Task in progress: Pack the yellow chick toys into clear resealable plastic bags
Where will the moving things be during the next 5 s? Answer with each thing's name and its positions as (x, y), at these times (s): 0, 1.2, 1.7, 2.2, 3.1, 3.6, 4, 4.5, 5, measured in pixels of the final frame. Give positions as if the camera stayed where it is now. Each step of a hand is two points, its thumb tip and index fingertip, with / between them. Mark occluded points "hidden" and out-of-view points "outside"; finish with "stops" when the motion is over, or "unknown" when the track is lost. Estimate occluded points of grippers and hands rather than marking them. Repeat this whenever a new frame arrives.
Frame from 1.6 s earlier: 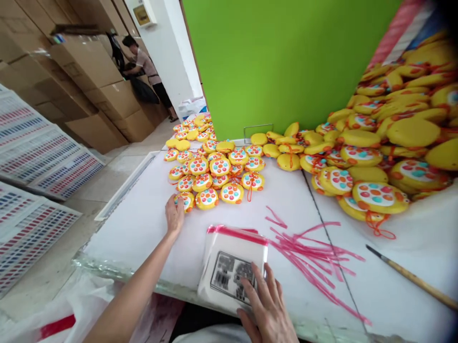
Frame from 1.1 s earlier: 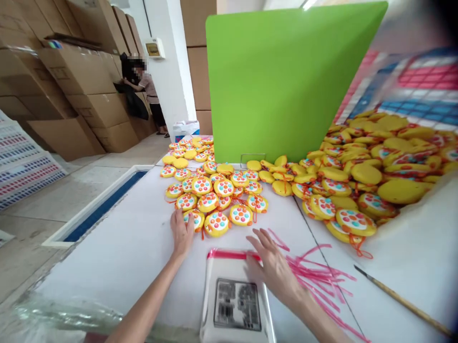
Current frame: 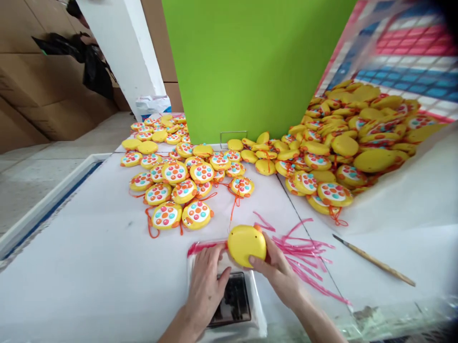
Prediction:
yellow chick toy: (246, 246) (236, 254) (235, 252) (232, 253) (234, 298) (235, 288) (235, 287) (237, 286) (120, 227)
clear resealable bag with pink strip: (228, 289) (227, 297) (226, 293) (227, 290) (228, 297) (228, 293) (227, 293) (228, 298) (109, 238)
left hand: (225, 267)/(227, 248) (206, 265)/(210, 263) (210, 248)/(209, 258) (212, 244)/(212, 251) (216, 255)/(223, 257) (207, 250)/(210, 256) (210, 251)/(210, 254) (203, 254)/(204, 261) (72, 222)/(59, 225)
right hand: (252, 255)/(253, 229) (247, 250)/(240, 233) (248, 249)/(240, 230) (242, 244)/(233, 231) (224, 243)/(223, 249) (324, 237)/(324, 239) (255, 250)/(252, 251) (260, 255)/(253, 262) (215, 227)/(206, 213)

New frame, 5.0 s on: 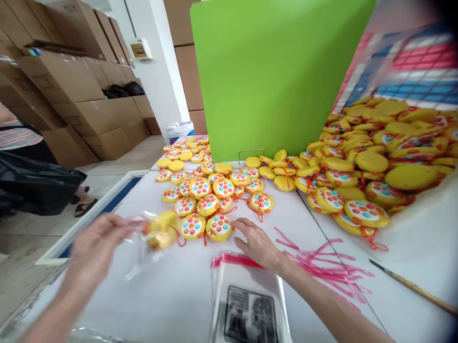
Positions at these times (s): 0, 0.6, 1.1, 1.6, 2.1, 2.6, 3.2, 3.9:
yellow chick toy: (219, 227) (263, 224) (271, 229) (271, 238) (275, 281) (263, 249) (263, 260) (261, 310)
clear resealable bag with pink strip: (248, 305) (248, 305) (248, 305) (248, 305) (255, 312) (256, 313) (253, 308) (254, 304)
left hand: (133, 223)/(125, 225) (261, 300)/(262, 281) (255, 287)/(259, 288) (247, 282)/(251, 263) (244, 278)/(248, 265) (247, 277)/(254, 284) (218, 258)/(221, 261) (238, 254)/(238, 264)
right hand: (238, 240)/(229, 225) (267, 219)/(256, 222) (271, 238)/(271, 226) (284, 248)/(279, 236) (286, 289)/(280, 270) (276, 262)/(269, 244) (279, 265)/(271, 243) (263, 267)/(266, 280)

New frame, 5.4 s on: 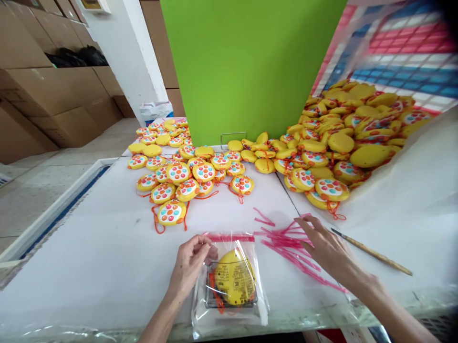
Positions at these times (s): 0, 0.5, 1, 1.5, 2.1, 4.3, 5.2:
yellow chick toy: (171, 212) (171, 212) (171, 212) (171, 212) (171, 212) (173, 215) (194, 213)
yellow chick toy: (178, 172) (178, 172) (178, 172) (178, 172) (178, 172) (178, 172) (225, 231)
left hand: (213, 243)/(212, 247) (214, 243)/(212, 247) (216, 241)/(213, 245) (217, 241)/(214, 244) (217, 241)/(213, 244) (178, 221)/(174, 206) (223, 233)/(233, 216)
right hand: (302, 241)/(290, 228) (317, 241)/(308, 231) (306, 248)/(294, 230) (256, 238)/(252, 239) (256, 239)/(254, 241) (243, 260)/(238, 249) (238, 234)/(236, 218)

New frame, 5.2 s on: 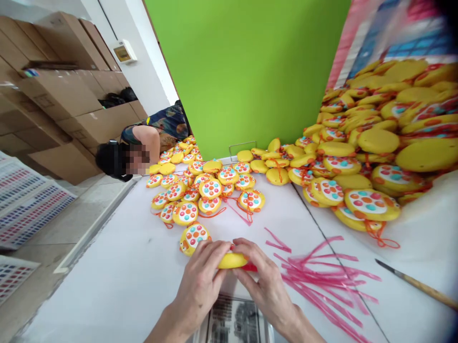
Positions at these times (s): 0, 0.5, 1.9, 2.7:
left hand: (223, 263)/(231, 245) (218, 265)/(220, 253) (219, 260)/(219, 247) (234, 271)/(216, 237)
right hand: (237, 267)/(234, 249) (236, 269)/(237, 252) (241, 259)/(231, 249) (240, 255)/(234, 251)

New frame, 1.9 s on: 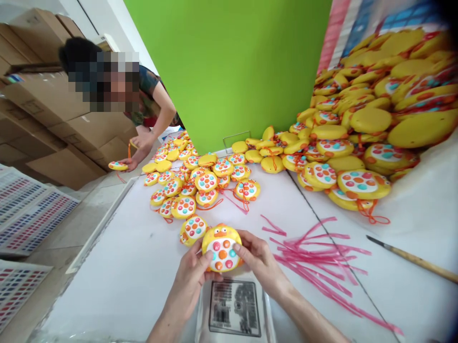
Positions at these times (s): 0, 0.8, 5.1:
left hand: (215, 247)/(215, 236) (230, 257)/(213, 227) unknown
right hand: (235, 245)/(226, 236) (234, 241)/(230, 239) (269, 170)/(264, 162)

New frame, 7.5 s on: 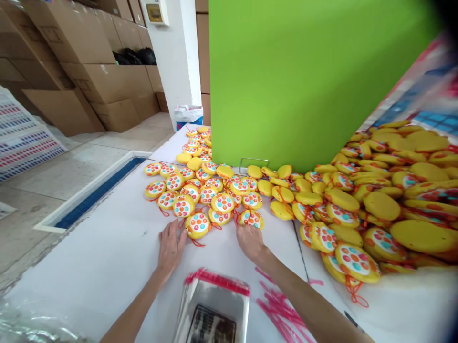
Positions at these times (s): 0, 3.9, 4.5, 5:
yellow chick toy: (220, 215) (221, 215) (225, 234) (233, 252)
left hand: (183, 230)/(180, 218) (220, 204)/(217, 200) (224, 233)/(220, 218) (233, 264)/(228, 231)
right hand: (240, 234)/(240, 235) (229, 213)/(229, 213) (238, 236)/(236, 229) (231, 252)/(238, 240)

